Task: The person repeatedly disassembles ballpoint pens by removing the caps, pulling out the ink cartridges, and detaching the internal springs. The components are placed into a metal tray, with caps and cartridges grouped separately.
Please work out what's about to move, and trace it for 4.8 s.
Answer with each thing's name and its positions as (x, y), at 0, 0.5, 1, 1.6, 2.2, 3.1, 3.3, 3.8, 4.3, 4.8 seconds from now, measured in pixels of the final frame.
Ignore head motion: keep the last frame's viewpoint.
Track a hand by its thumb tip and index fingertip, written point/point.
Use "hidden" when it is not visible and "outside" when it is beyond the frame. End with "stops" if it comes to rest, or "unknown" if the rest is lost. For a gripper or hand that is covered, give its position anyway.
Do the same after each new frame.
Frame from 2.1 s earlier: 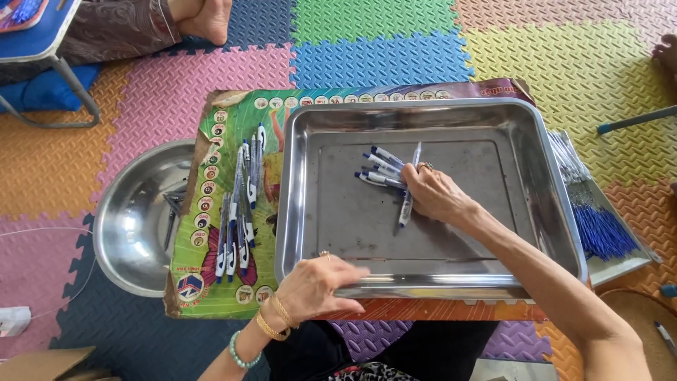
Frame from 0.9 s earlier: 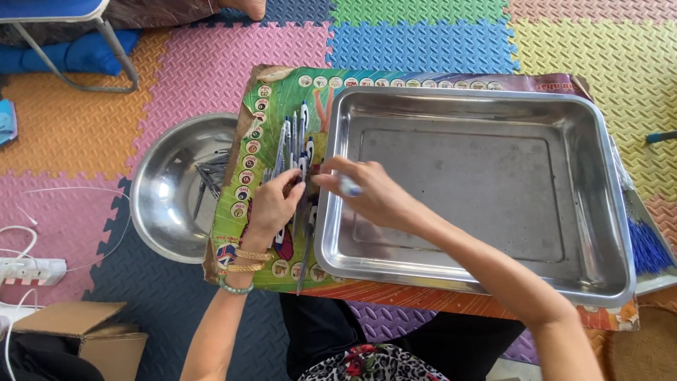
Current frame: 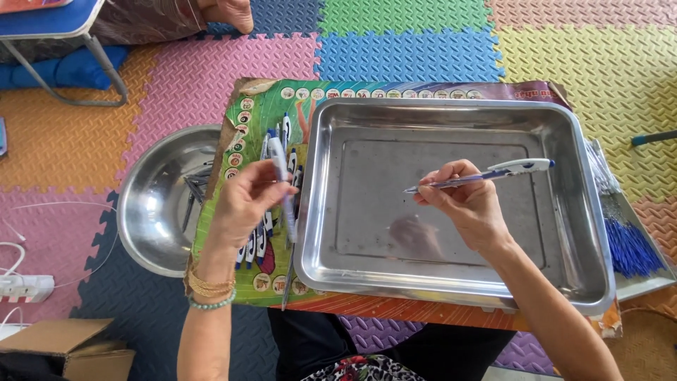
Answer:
white and blue ballpoint pen: (480, 177) (490, 189) (482, 192) (482, 188) (513, 171) (595, 208) (606, 209) (573, 223) (612, 194) (550, 258)
white and blue ballpoint pen: (284, 185) (398, 201) (401, 201) (399, 206) (397, 210) (348, 229) (335, 237) (361, 262) (355, 262) (355, 262)
thin blue ink cartridge: hidden hidden hidden hidden hidden (491, 256) (491, 256) (491, 256) (491, 256) (503, 234)
blue pen plunger cap: hidden hidden hidden hidden hidden (548, 235) (554, 235) (543, 247) (556, 214) (523, 271)
small metal spring: hidden hidden hidden hidden hidden hidden (387, 252) (391, 247) (473, 199) (454, 191)
left hand: (289, 189)/(287, 168) (402, 204)/(411, 181) (405, 209)/(412, 180) (406, 210)/(410, 184) (404, 212)/(412, 193) (354, 244)/(357, 246) (334, 246)/(344, 249) (381, 250)/(378, 246) (469, 201)/(464, 200) (467, 235)/(472, 241)
right hand: (425, 191)/(434, 180) (422, 189)/(434, 183) (415, 191)/(425, 187) (414, 192)/(423, 189) (449, 171)/(439, 179) (574, 212)/(568, 250) (581, 213)/(573, 246) (567, 230)/(574, 263) (591, 202)/(576, 232) (543, 270)/(546, 283)

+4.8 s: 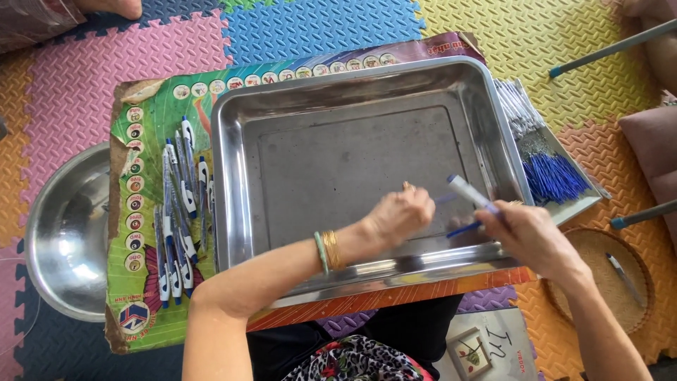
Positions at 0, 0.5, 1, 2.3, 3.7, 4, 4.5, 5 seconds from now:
white and blue ballpoint pen: (489, 207) (536, 205) (423, 142) (436, 207) (408, 204) (409, 211) (449, 186) (381, 175)
white and blue ballpoint pen: hidden hidden hidden (224, 308) (324, 194) (327, 197) (323, 204) (331, 233)
thin blue ink cartridge: (436, 201) (414, 121) (380, 109) stops
blue pen plunger cap: (464, 229) (445, 242) stops
small metal spring: (386, 162) (368, 158) (350, 153) (306, 146) stops
left hand: (412, 201)/(417, 206) (388, 117)/(385, 114) (351, 155)/(350, 151) (193, 280)/(208, 246) (323, 211)/(322, 172) (325, 213)/(319, 177) (320, 216)/(325, 187) (332, 238)/(348, 196)
right hand: (484, 222)/(489, 233) (513, 209)/(495, 211) (407, 129)/(405, 124) (396, 182)/(395, 153) (332, 202)/(336, 192) (331, 206)/(338, 201) (383, 190)/(373, 198) (351, 189)/(349, 193)

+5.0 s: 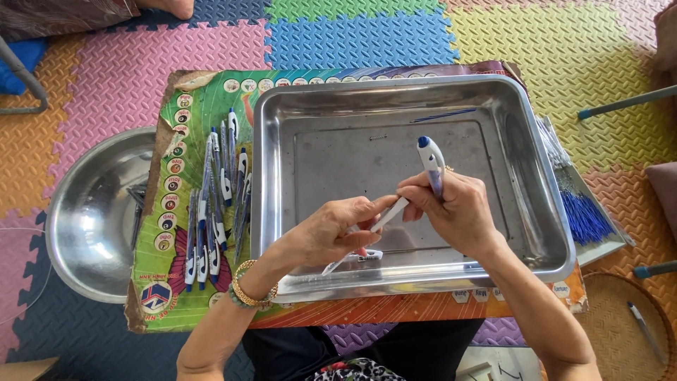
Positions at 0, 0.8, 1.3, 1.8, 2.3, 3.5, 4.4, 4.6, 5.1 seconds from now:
white and blue ballpoint pen: (436, 178) (604, 152) (504, 183) (457, 165) (468, 145) (512, 231) (561, 229) (552, 216) (540, 227)
white and blue ballpoint pen: (367, 233) (361, 221) (369, 187) (342, 156) (339, 164) (332, 250) stops
thin blue ink cartridge: hidden hidden hidden (417, 171) (447, 146) (449, 138) stops
blue pen plunger cap: hidden (535, 176) (492, 210) (492, 210) (492, 210) (492, 247) stops
left hand: (373, 235)/(394, 197) (369, 227)/(398, 202) (384, 196)/(389, 195) (353, 168)/(359, 167) (349, 172)/(353, 169) (378, 141)/(379, 128) (337, 288)/(323, 256) (290, 240)/(285, 217) (204, 229)/(189, 210)
right hand: (406, 187)/(402, 192) (565, 154)/(548, 193) (486, 199)/(477, 189) (441, 186)/(436, 185) (465, 154)/(464, 149) (506, 236)/(496, 216) (547, 229)/(540, 221) (546, 218)/(553, 212) (497, 200)/(474, 207)

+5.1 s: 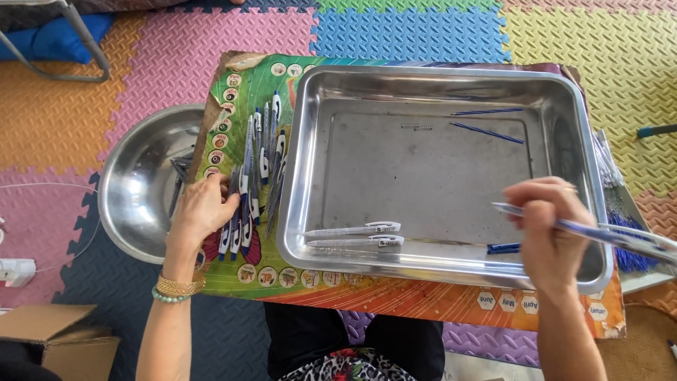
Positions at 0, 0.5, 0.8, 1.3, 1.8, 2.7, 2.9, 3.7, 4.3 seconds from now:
white and blue ballpoint pen: (582, 229) (480, 199) (514, 173) (513, 169) (511, 207) (447, 259) (525, 203) (551, 187) (482, 168)
white and blue ballpoint pen: (227, 217) (275, 168) (413, 171) (414, 204) (409, 197) (403, 196) (408, 204) (399, 225) (434, 165)
left hand: (238, 196)/(226, 177) (270, 167)/(242, 159) (390, 180)/(364, 179) (408, 216)/(428, 196) (413, 205)/(423, 178) (416, 200)/(419, 171) (414, 210)/(423, 179) (409, 231)/(437, 196) (448, 176)/(449, 178)
right hand: (537, 196)/(511, 201) (437, 192)/(422, 162) (469, 171)/(452, 151) (467, 172)/(454, 147) (429, 198)/(434, 190) (422, 210)/(421, 212) (495, 173)/(473, 172) (539, 198)/(536, 216) (464, 181)/(447, 187)

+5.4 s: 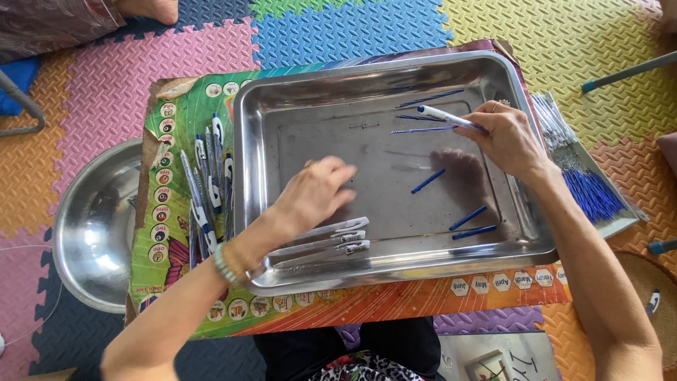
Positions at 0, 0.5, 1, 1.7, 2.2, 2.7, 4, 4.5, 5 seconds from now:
white and blue ballpoint pen: (463, 123) (470, 116) (452, 211) (452, 196) (446, 211) (476, 189) (439, 217) (441, 215) (394, 267)
white and blue ballpoint pen: hidden hidden (199, 199) (203, 201) (130, 156) (319, 200) (355, 229) (355, 228) (350, 224)
blue pen plunger cap: (428, 181) (428, 181) (455, 215) (454, 215) hidden hidden (459, 235) stops
left hand: (349, 197)/(353, 174) (376, 123)/(374, 123) (359, 125)/(366, 107) (204, 193)/(196, 186) (157, 177)/(154, 165) (329, 204)/(338, 186) (360, 230)/(371, 201) (361, 232)/(368, 198) (356, 223)/(364, 196)
right hand: (463, 131)/(460, 126) (466, 124)/(463, 116) (461, 212)/(451, 214) (440, 200)/(434, 187) (449, 218)/(436, 203) (440, 209)/(423, 216) (364, 220)/(369, 210) (363, 215)/(368, 208) (362, 229)/(361, 236)

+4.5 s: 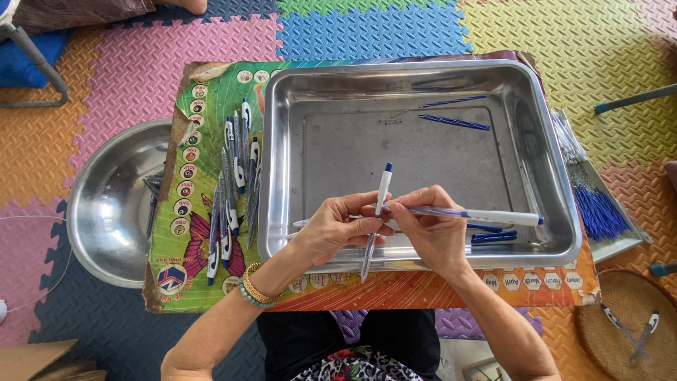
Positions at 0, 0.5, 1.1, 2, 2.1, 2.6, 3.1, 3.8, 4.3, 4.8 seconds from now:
white and blue ballpoint pen: (463, 214) (411, 262) (443, 204) (505, 201) (482, 190) (508, 172) (473, 134) (474, 236) (480, 224) (497, 206)
white and blue ballpoint pen: (376, 221) (370, 217) (373, 248) (377, 211) (384, 196) (351, 152) (340, 213) (337, 207) stops
white and blue ballpoint pen: hidden hidden hidden hidden hidden hidden hidden (209, 245) (215, 244) (187, 200)
thin blue ink cartridge: hidden hidden hidden hidden hidden (455, 174) (455, 135) (460, 140) stops
blue pen plunger cap: hidden hidden hidden (488, 229) (483, 223) (455, 192) (455, 192) (473, 246) (471, 232) (470, 229)
left hand: (381, 225)/(390, 193) (377, 217)/(385, 191) (382, 253)/(406, 211) (377, 208)/(399, 206) (394, 204)/(410, 202) (354, 161)/(372, 164) (343, 216)/(349, 214) (225, 176)/(210, 157) (224, 226)/(209, 207) (198, 208)/(185, 200)
right hand: (386, 208)/(391, 202) (382, 223)/(381, 229) (412, 197)/(408, 214) (487, 198)/(488, 204) (453, 192)/(433, 188) (484, 185)/(479, 176) (486, 142)/(480, 121) (482, 236)/(466, 230) (484, 227)/(470, 215) (472, 217)/(456, 203)

